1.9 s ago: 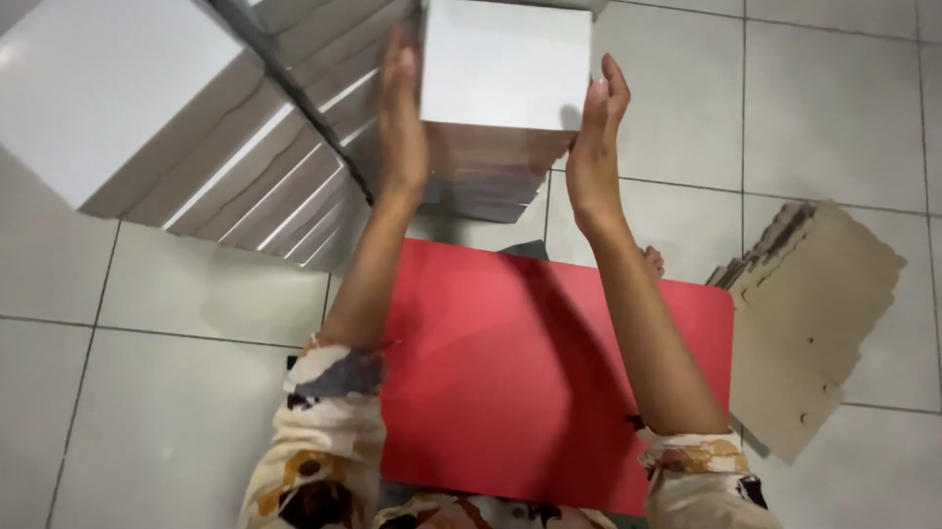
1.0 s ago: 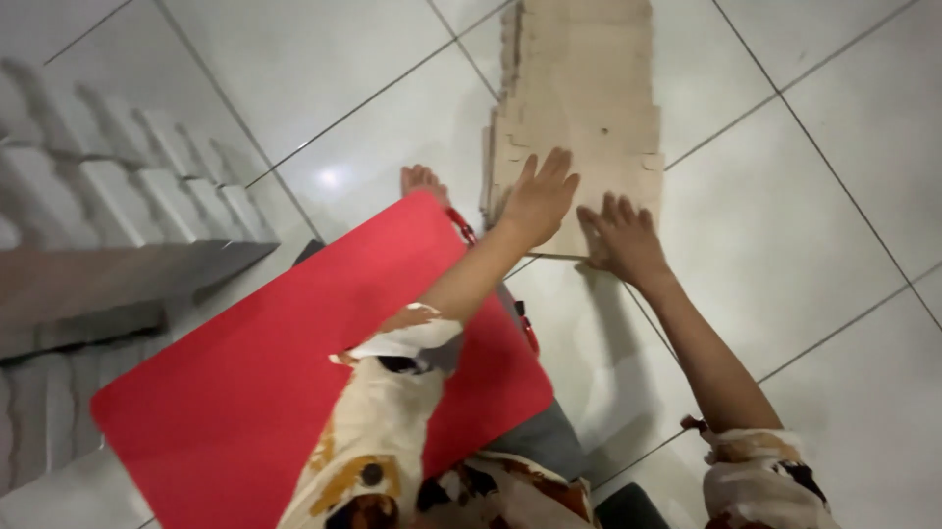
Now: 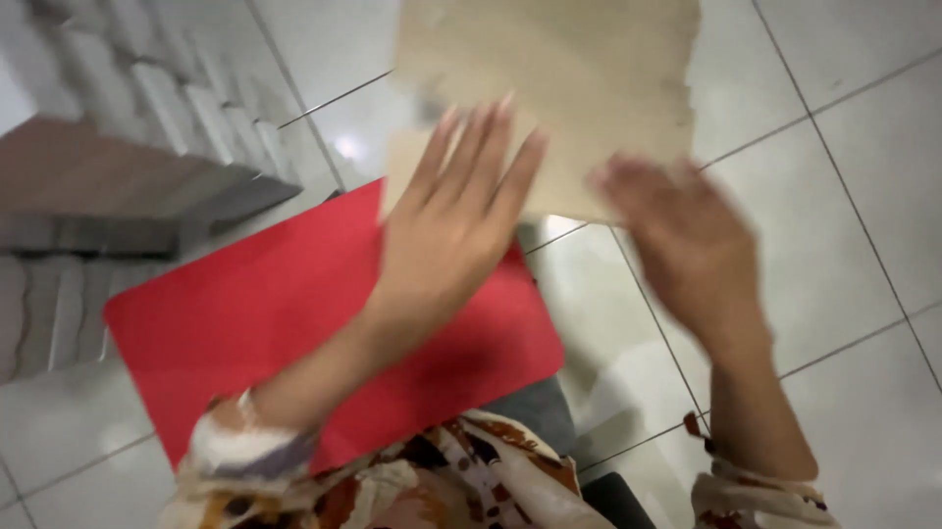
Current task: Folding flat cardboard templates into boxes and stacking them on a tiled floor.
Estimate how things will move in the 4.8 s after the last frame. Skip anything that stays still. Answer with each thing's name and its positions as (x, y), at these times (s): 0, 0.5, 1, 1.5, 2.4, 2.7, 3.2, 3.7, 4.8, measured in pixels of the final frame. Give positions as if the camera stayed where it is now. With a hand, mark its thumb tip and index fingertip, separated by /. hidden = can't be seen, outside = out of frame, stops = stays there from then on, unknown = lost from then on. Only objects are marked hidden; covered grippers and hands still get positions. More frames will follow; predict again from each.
white and brown cardboard box template: (537, 103) (332, 310) (337, 311) (336, 322) (367, 348) (365, 352) (369, 352) (369, 352) (300, 363)
left hand: (472, 172)/(538, 131) (349, 441)/(361, 419) (341, 429)/(266, 385) (330, 474)/(330, 450) (306, 380)/(272, 344) (322, 371)/(302, 331) (316, 367)/(296, 329) (308, 360)/(290, 322) (78, 491)/(66, 505)
right hand: (643, 201)/(605, 179) (409, 412)/(406, 393) (417, 368)/(443, 311) (462, 414)/(427, 413) (411, 330)/(407, 286) (378, 354)/(350, 320) (348, 310)/(318, 267) (381, 324)/(368, 287) (319, 364)/(310, 392)

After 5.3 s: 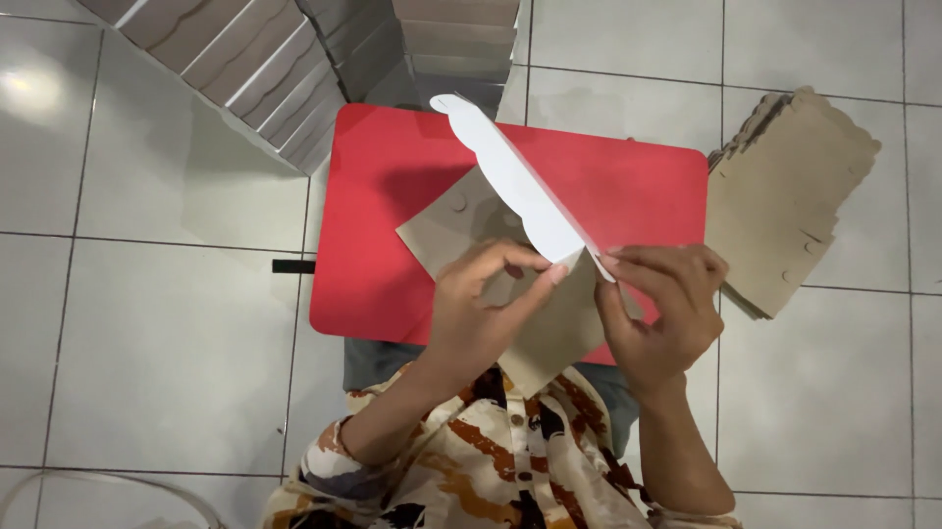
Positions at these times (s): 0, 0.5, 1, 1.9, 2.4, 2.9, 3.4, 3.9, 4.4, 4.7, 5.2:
white and brown cardboard box template: (515, 232) (488, 227) (488, 214) (504, 215) (464, 205) (453, 205) (459, 235) (462, 241) (453, 245) (456, 234) (468, 260)
left hand: (563, 278)/(546, 266) (560, 277)/(565, 264) (557, 284)/(575, 250) (462, 326)/(475, 301) (504, 267)/(514, 251) (517, 241)/(498, 227) (529, 246)/(510, 225) (463, 242)/(453, 228) (453, 242)/(447, 231) (502, 250)/(498, 239) (519, 273)/(520, 266)
right hand: (611, 251)/(606, 258) (575, 276)/(584, 288) (563, 259)/(580, 271) (591, 240)/(640, 208) (525, 267)/(588, 228) (585, 277)/(597, 267) (564, 267)/(572, 278) (565, 255)/(562, 267) (549, 249)/(556, 256) (521, 270)/(537, 237) (523, 274)/(556, 234)

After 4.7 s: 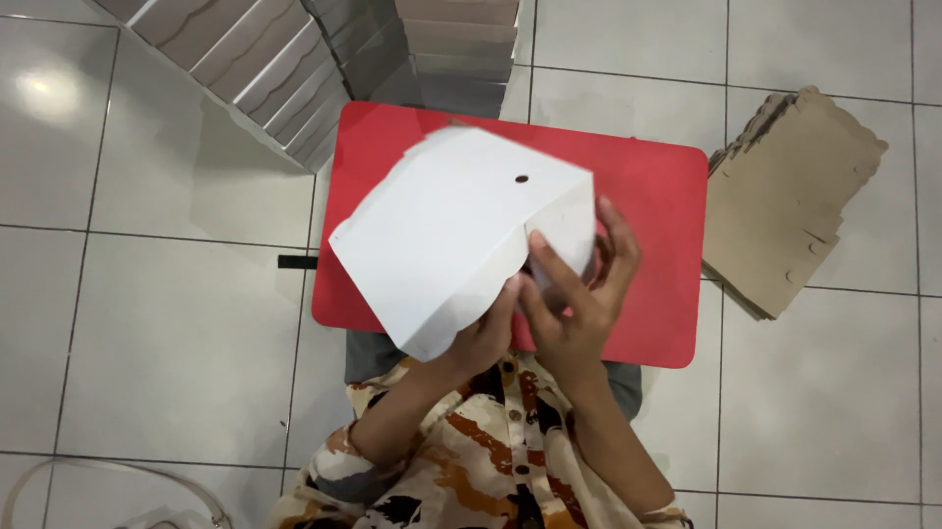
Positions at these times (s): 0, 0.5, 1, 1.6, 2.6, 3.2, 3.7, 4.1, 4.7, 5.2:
white and brown cardboard box template: (459, 232) (470, 258) (458, 232) (455, 230) (459, 219) (453, 225) (477, 256) (472, 249) (458, 245) (461, 240)
left hand: (505, 250)/(501, 239) (520, 271)/(522, 265) (522, 283)/(492, 230) (503, 268)/(483, 227) (504, 272)/(515, 255) (493, 282)/(487, 250) (474, 248)/(483, 219) (537, 325)/(526, 286) (507, 305)/(482, 295) (485, 296)/(486, 295)
right hand: (521, 267)/(537, 235) (523, 271)/(556, 232) (533, 260)/(543, 243) (543, 245)/(519, 244) (522, 254)/(518, 256) (505, 280)/(517, 291) (498, 351)/(579, 253) (527, 324)/(578, 266) (551, 301)/(554, 256) (559, 310)/(558, 265)

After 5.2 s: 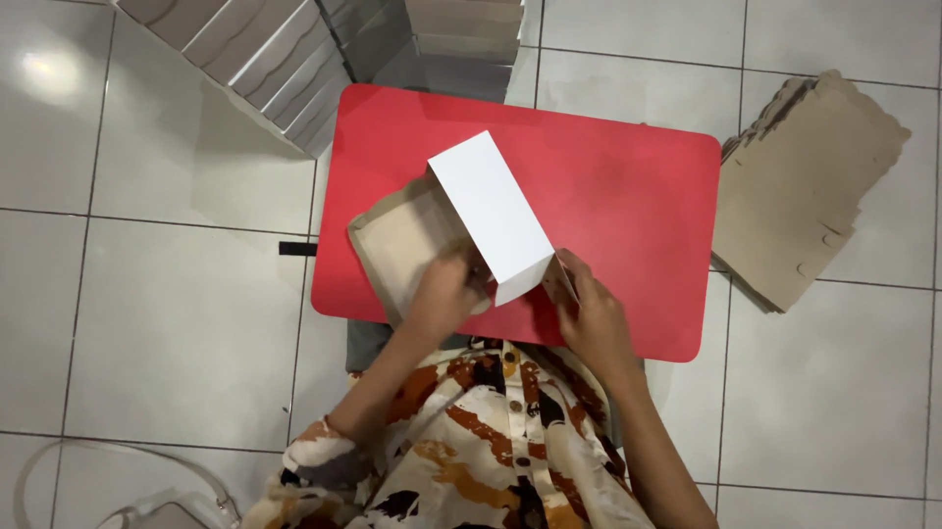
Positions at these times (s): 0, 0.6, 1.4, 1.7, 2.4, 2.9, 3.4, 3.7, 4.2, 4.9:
white and brown cardboard box template: (464, 228) (456, 225) (456, 232) (450, 237) (461, 226) (461, 222) (459, 223) (455, 215) (464, 213) (480, 208)
left hand: (487, 285)/(489, 284) (490, 287)/(485, 278) (498, 288)/(500, 279) (501, 291)/(507, 278) (492, 304)/(515, 284) (491, 278)/(488, 268) (503, 279)/(497, 274) (506, 276)/(505, 269) (491, 300)/(499, 268) (493, 292)/(488, 289)
right hand: (563, 301)/(562, 254) (521, 309)/(531, 317) (521, 283)/(525, 299) (511, 278)/(520, 287) (497, 299)/(540, 276) (511, 289)/(530, 284) (513, 285)/(515, 284) (512, 283)/(516, 277) (513, 279)/(524, 274) (500, 312)/(504, 313)

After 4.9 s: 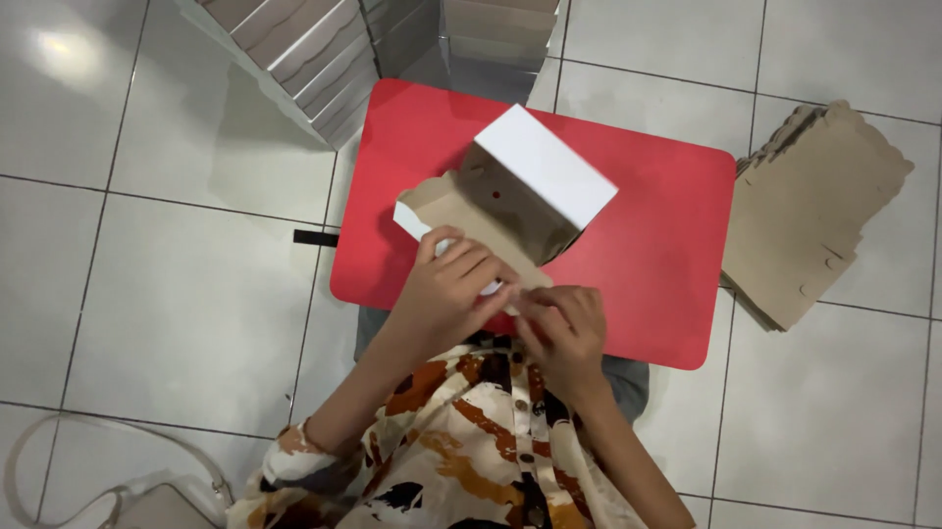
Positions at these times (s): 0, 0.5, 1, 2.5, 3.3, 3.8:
white and brown cardboard box template: (508, 203) (527, 198) (526, 201) (540, 212) (523, 247) (530, 247)
left hand: (516, 285)/(512, 281) (536, 285)/(570, 261) (541, 286)/(586, 246) (542, 302)/(539, 209) (534, 320)/(564, 247) (541, 327)/(564, 243)
right hand: (519, 305)/(523, 307) (569, 274)/(572, 274) (583, 273)/(583, 274) (567, 279)/(593, 246) (563, 305)/(565, 258) (594, 283)/(601, 238)

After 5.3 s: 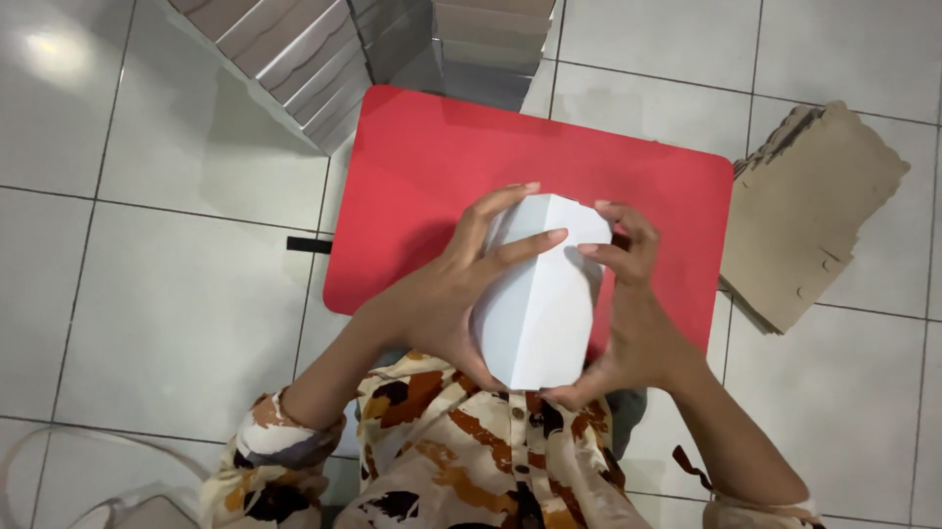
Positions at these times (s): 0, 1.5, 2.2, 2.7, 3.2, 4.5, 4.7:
white and brown cardboard box template: (542, 291) outside outside outside hidden hidden hidden
flat brown cardboard template: (808, 215) (808, 215) (808, 215) (808, 215) (800, 218) outside (783, 158)
left hand: (514, 397)/(556, 236) outside outside (666, 159)/(713, 129) (716, 274)/(740, 261) outside (767, 216)/(793, 204)
right hand: (541, 391)/(579, 253) outside outside (781, 129)/(817, 107) (733, 316)/(758, 276) outside (826, 293)/(819, 256)

